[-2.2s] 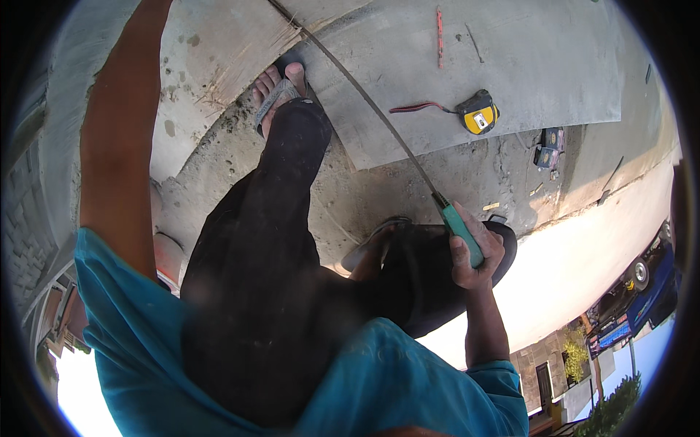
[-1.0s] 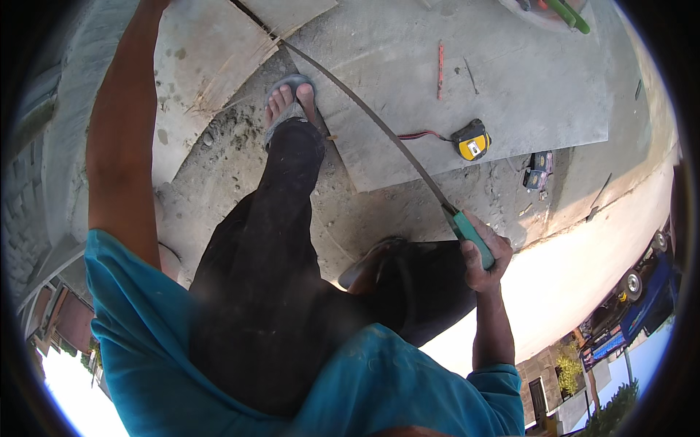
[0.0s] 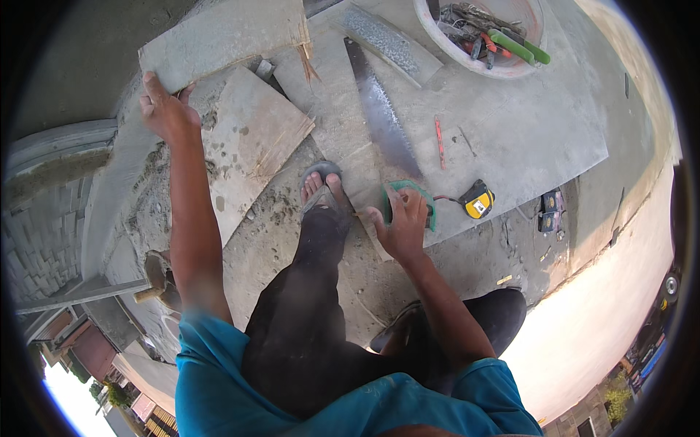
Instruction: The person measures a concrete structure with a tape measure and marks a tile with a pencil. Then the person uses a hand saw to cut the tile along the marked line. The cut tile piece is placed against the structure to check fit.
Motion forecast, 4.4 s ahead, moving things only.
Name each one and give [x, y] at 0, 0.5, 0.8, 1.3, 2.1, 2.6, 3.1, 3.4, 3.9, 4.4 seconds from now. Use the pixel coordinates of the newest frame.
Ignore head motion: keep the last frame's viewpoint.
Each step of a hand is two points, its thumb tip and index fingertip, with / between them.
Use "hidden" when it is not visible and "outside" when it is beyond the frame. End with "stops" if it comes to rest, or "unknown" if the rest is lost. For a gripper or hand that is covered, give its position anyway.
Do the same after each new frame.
rectangular grey tile piece: [224, 38] [335, 95] [354, 109] [380, 240] [191, 122] [148, 28] hidden hidden hidden hidden
thin brown splinter strip: [307, 66] [414, 161] [452, 163] [480, 213] [395, 194] [293, 69] [386, 117] [153, 38] hidden hidden
left hand: [148, 76]/[160, 76] [233, 121]/[221, 94] [220, 167]/[215, 105] [258, 325]/[227, 246] [135, 183]/[161, 141] [76, 79]/[103, 43] unknown
right hand: [371, 208]/[393, 177] [416, 124]/[396, 140] [455, 146]/[431, 161] [485, 163]/[467, 165] [405, 112]/[384, 120] [279, 50]/[285, 56] [329, 142]/[334, 130] [142, 43]/outside [139, 71]/[165, 67] [172, 18]/outside

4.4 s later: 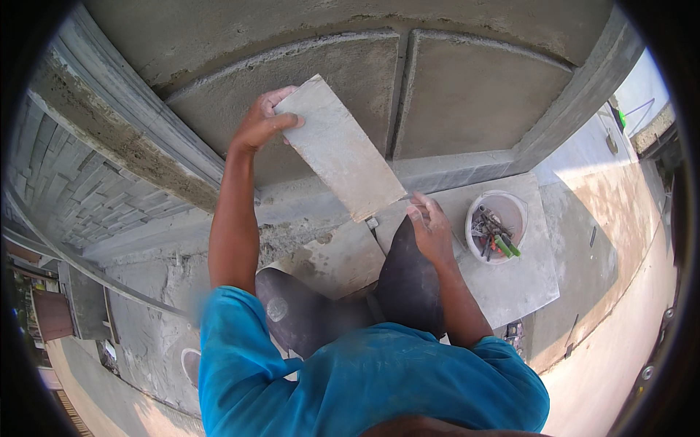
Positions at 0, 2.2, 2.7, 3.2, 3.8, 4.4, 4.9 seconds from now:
rectangular grey tile piece: [341, 150] [209, 133] [226, 143] [308, 216] [340, 242] stops
yellow and black tape measure: [468, 325] [468, 325] [468, 325] [468, 325] [468, 330] [431, 261] [417, 264]
left hand: [302, 119]/[307, 95] [224, 128]/[187, 140] [222, 145]/[201, 142] [315, 207]/[307, 203] [325, 186]/[323, 189] [418, 274]/[419, 249] [393, 271]/[407, 252]

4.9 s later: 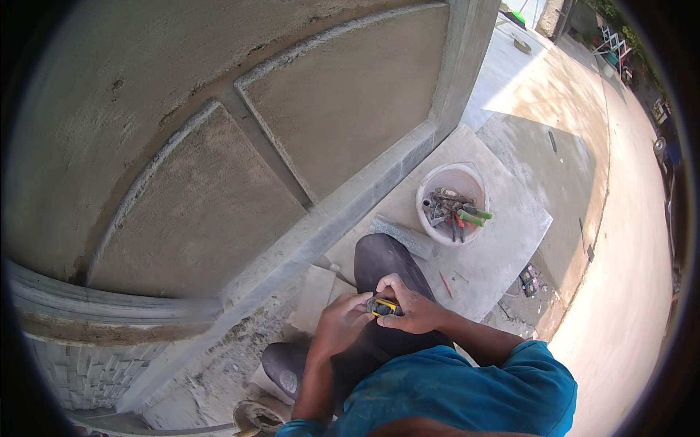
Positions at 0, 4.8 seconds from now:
yellow and black tape measure: [384, 307] [533, 124]
left hand: [368, 318]/[371, 294] [206, 274]/[170, 229]
right hand: [377, 319]/[380, 296] [519, 79]/[510, 84]

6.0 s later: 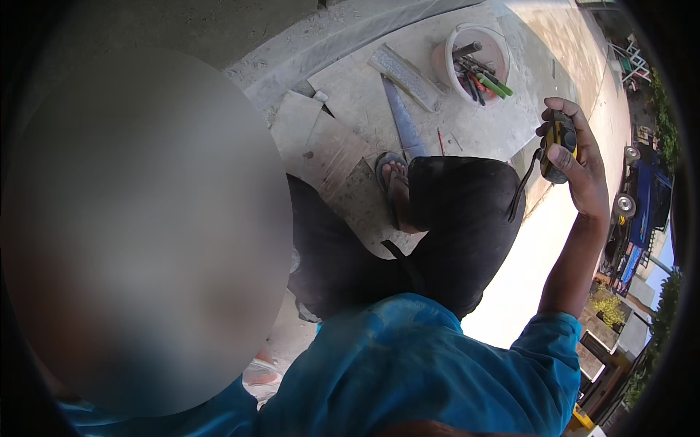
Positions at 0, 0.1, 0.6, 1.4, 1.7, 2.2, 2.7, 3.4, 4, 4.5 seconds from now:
rectangular grey tile piece: [293, 129] [293, 129] [293, 129] [313, 147] [333, 157] [341, 153] [364, 171] [367, 172] [378, 181] [348, 136]
yellow and black tape measure: [558, 146] [514, 146] [453, 131] [454, 141] [454, 145] [454, 145] [450, 143] [458, 144] stops
red pencil: [441, 142] [441, 142] [441, 142] [411, 154] [413, 154] [419, 165] [448, 175] hidden hidden [457, 156]
left hand: [183, 259]/[157, 247] [165, 243]/[138, 228] unknown
right hand: [547, 147]/[547, 102] [495, 156]/[500, 119] [452, 143]/[450, 131] [429, 127]/[425, 124] [391, 149]/[382, 146] [387, 168]/[386, 160] [439, 147]/[443, 132] [415, 154]/[423, 140] [412, 145]/[422, 132] [414, 143]/[421, 131]

